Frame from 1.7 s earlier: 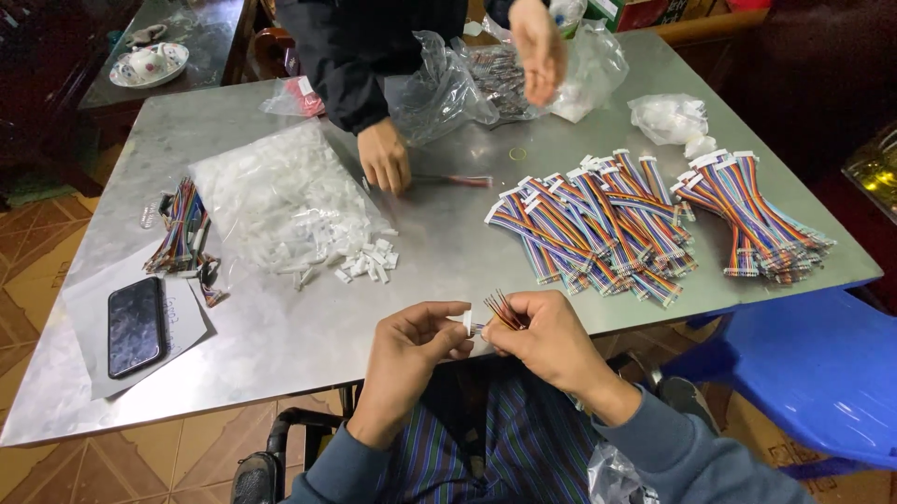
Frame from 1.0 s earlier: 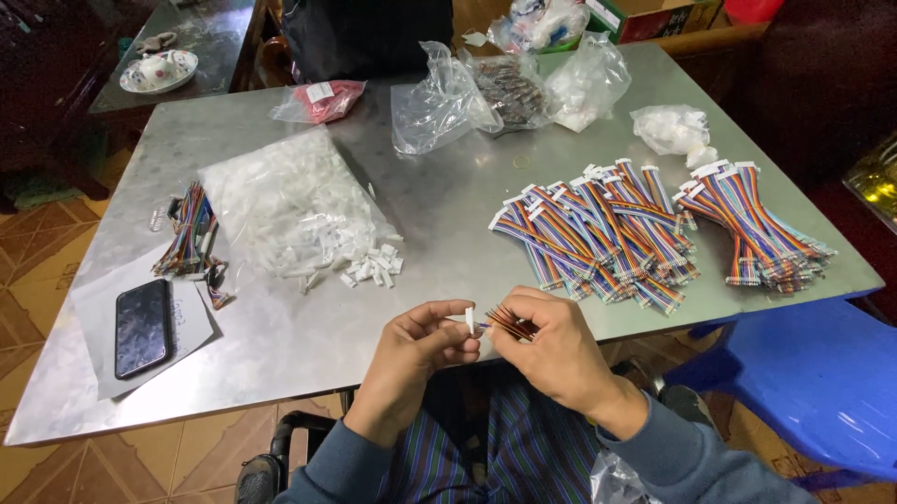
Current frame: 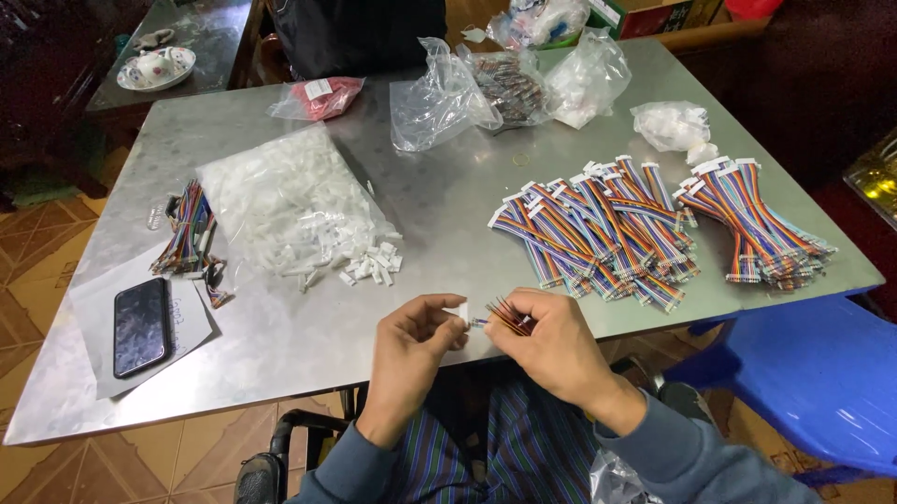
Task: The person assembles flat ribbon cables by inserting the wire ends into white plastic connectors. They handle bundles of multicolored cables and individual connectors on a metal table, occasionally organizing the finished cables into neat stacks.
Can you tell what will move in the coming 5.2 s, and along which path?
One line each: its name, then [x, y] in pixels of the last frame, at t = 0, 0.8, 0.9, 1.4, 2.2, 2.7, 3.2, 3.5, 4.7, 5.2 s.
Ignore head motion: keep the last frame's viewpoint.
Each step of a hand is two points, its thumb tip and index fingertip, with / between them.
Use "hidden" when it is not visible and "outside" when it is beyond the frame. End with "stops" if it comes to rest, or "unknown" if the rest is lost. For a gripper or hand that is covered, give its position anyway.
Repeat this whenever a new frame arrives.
multicolored ribbon cable: [507, 321] [523, 343] [522, 340] [532, 349] [514, 371] [519, 334] [517, 322] [513, 323] [513, 334] [513, 326]
white plastic connector: [464, 314] hidden hidden hidden [406, 330] [394, 322] [463, 328] [468, 320] [475, 329] [475, 327]
left hand: [462, 320]/[465, 302] [444, 316]/[453, 305] [460, 320]/[461, 310] [449, 288]/[448, 271] [476, 358]/[475, 372] [421, 333]/[404, 314] [459, 321]/[469, 320] [464, 320]/[472, 307] [471, 331]/[479, 313] [472, 330]/[482, 316]
right hand: [491, 322]/[517, 341] [488, 306]/[489, 310] [484, 302]/[486, 305] [499, 303]/[502, 311] [483, 369]/[483, 377] [490, 341]/[495, 352] [487, 329]/[484, 337] [489, 328]/[489, 343] [486, 336]/[494, 351] [488, 336]/[494, 345]

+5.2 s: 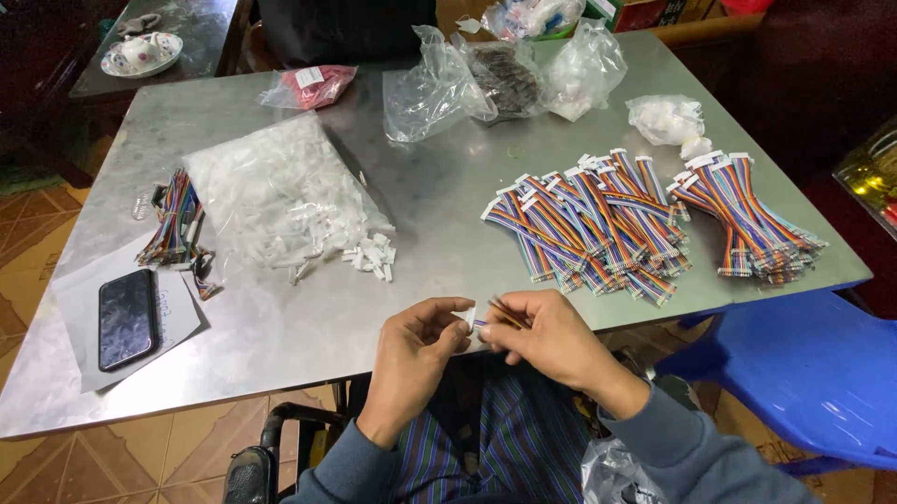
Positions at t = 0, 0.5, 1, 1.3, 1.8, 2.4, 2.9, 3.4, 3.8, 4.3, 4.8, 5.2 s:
multicolored ribbon cable: [507, 318] [507, 317] [498, 326] [492, 324] [496, 314] [477, 297] [490, 346] [490, 399] [504, 380] [514, 376] [518, 389] [522, 393]
white plastic connector: [469, 319] [470, 321] [471, 310] [472, 309] [476, 234] [454, 230] [482, 278] [473, 302] [466, 323] [456, 350] [462, 327] [462, 330]
left hand: [466, 322]/[476, 308] [465, 323]/[477, 308] [472, 312]/[476, 323] [470, 311]/[481, 322] [511, 360]/[509, 371] [493, 358]/[481, 373] [500, 407]/[482, 418] [476, 333]/[469, 339] [463, 320]/[454, 344] [458, 338]/[465, 328] [457, 321]/[460, 310] [460, 320]/[461, 319]
right hand: [482, 329]/[488, 337] [481, 329]/[482, 337] [477, 327]/[489, 344] [475, 325]/[466, 331] [497, 273]/[478, 281] [478, 328]/[483, 340] [493, 302]/[496, 309] [465, 345]/[481, 360] [469, 336]/[470, 345] [485, 318]/[484, 329] [479, 331]/[479, 339] [480, 330]/[481, 341]

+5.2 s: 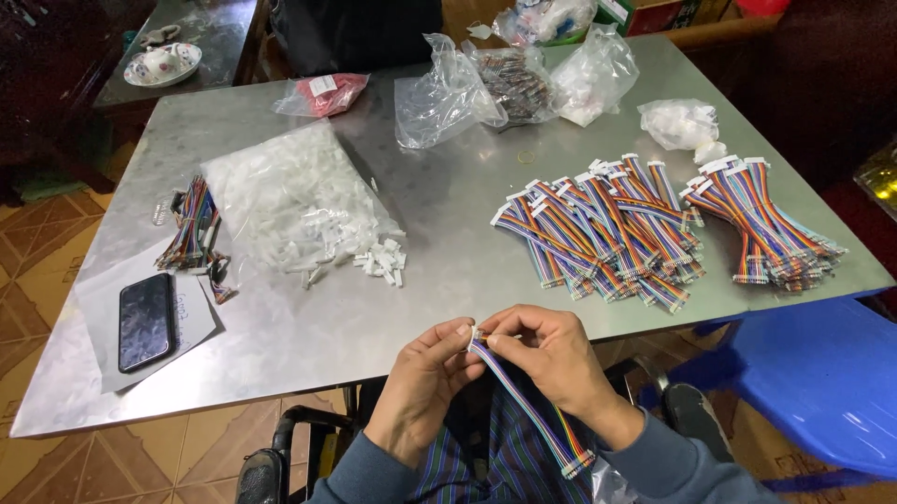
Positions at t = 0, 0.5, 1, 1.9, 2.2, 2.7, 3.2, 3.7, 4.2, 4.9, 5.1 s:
multicolored ribbon cable: [533, 402] [542, 402] [508, 355] [482, 345] [476, 349] [469, 348] [491, 375] [466, 348] [519, 281] hidden hidden
white plastic connector: [472, 337] [479, 333] [476, 332] [473, 333] hidden hidden hidden hidden [482, 250] hidden hidden
bunch of ribbon cables: [603, 232] [603, 232] [603, 232] [603, 232] [603, 232] [603, 232] [603, 232] [603, 232] [603, 232] [557, 231] [548, 232]
left hand: [470, 327]/[471, 326] [485, 343]/[483, 323] [479, 339]/[477, 321] [475, 340]/[475, 328] [459, 321]/[470, 337] [454, 316]/[453, 346] [450, 313]/[448, 348] [448, 312]/[446, 343] [440, 283]/[451, 285] [540, 253]/[510, 211] [513, 252]/[488, 207]
right hand: [490, 338]/[491, 349] [496, 333]/[497, 348] [486, 334]/[487, 345] [481, 335]/[477, 344] [472, 337]/[467, 344] [464, 347]/[468, 361] [461, 356]/[466, 362] [460, 353]/[458, 366] [526, 298]/[530, 320] [578, 227]/[595, 203] [613, 207]/[623, 195]

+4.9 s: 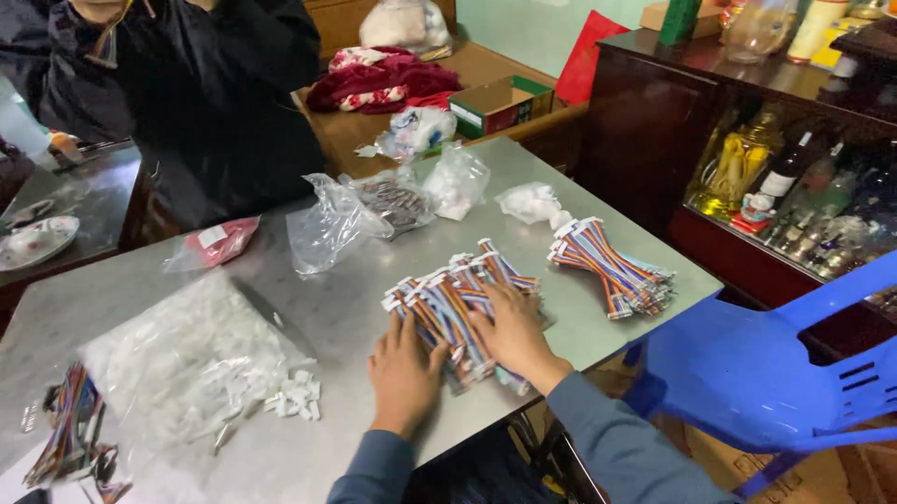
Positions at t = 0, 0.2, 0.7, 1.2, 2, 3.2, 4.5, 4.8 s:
bunch of ribbon cables: [460, 316] [451, 320] [449, 329] [435, 337] [421, 343] [402, 302] [399, 325] [388, 331]
left hand: [446, 343]/[411, 312] [421, 350]/[389, 314] [450, 313]/[380, 326] [444, 325]/[406, 328] [454, 320]/[415, 320] [431, 324]/[392, 282] [417, 308]/[407, 301] [400, 304]/[396, 303]
right hand: [472, 311]/[481, 286] [493, 287]/[501, 273] [467, 280]/[499, 301] [445, 299]/[461, 311] [381, 313]/[424, 316] [366, 338]/[392, 296] [351, 305]/[386, 353] [380, 357]/[381, 311]

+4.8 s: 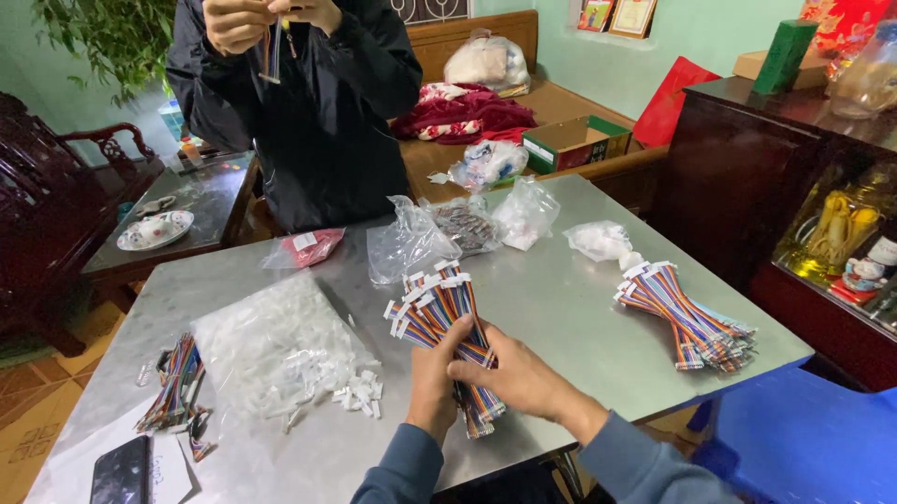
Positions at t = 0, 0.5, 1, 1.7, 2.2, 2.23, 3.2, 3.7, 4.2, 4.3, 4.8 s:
bunch of ribbon cables: [454, 343] [450, 342] [457, 348] [455, 359] [455, 369] [455, 370] [449, 366] [422, 365] [422, 381] [425, 382] [436, 388]
multicolored ribbon cable: hidden hidden hidden hidden hidden hidden hidden [461, 358] [481, 346] [497, 326] hidden
left hand: [469, 319]/[465, 318] [483, 330]/[467, 331] [492, 354]/[484, 339] [505, 360]/[486, 357] [479, 370]/[464, 377] [480, 371]/[465, 377] [469, 347]/[463, 337] [425, 335]/[431, 323] [424, 354]/[430, 351] [428, 353]/[428, 345] [440, 360]/[458, 354]
right hand: [450, 363]/[451, 323] [454, 392]/[460, 334] [464, 313]/[464, 229] [433, 382]/[416, 306] [432, 401]/[406, 306] [429, 392]/[410, 308] [454, 292]/[455, 251] [531, 334]/[501, 332] [536, 362]/[529, 371] [545, 346]/[541, 361] [506, 402]/[484, 386]

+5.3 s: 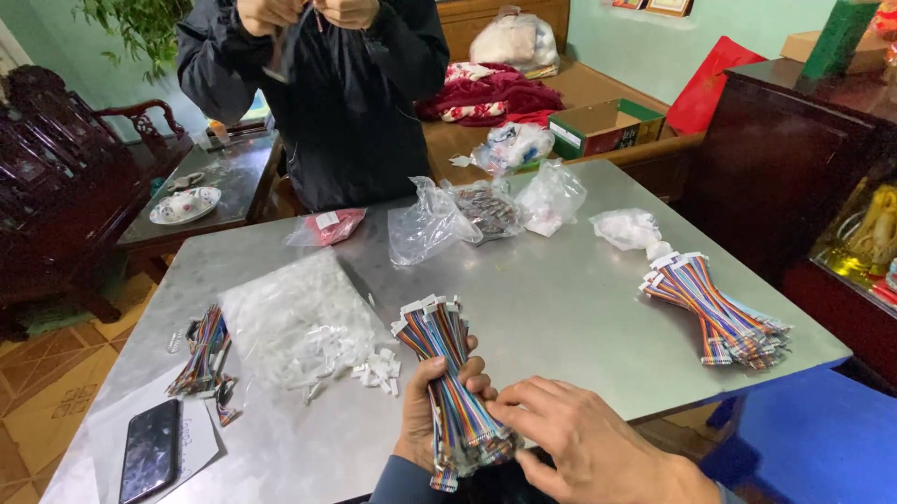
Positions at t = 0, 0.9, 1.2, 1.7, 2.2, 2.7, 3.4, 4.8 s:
bunch of ribbon cables: [451, 388] [454, 376] [454, 380] [455, 374] [457, 378] [459, 388] [482, 408] [448, 395]
rubber band: hidden hidden hidden [499, 273] [493, 324] [507, 402] hidden [540, 314]
left hand: [446, 360]/[471, 341] [461, 346]/[461, 342] [458, 350]/[461, 344] [463, 349]/[464, 340] [481, 358]/[479, 370] [489, 387]/[475, 387] [526, 418]/[517, 397] [480, 382]/[474, 391]
right hand: [518, 451]/[489, 412] [522, 380]/[517, 365] [515, 282]/[511, 274] [506, 273]/[498, 260] [488, 335]/[481, 315] [520, 394]/[520, 407] [548, 397]/[481, 384] [525, 337]/[516, 270]

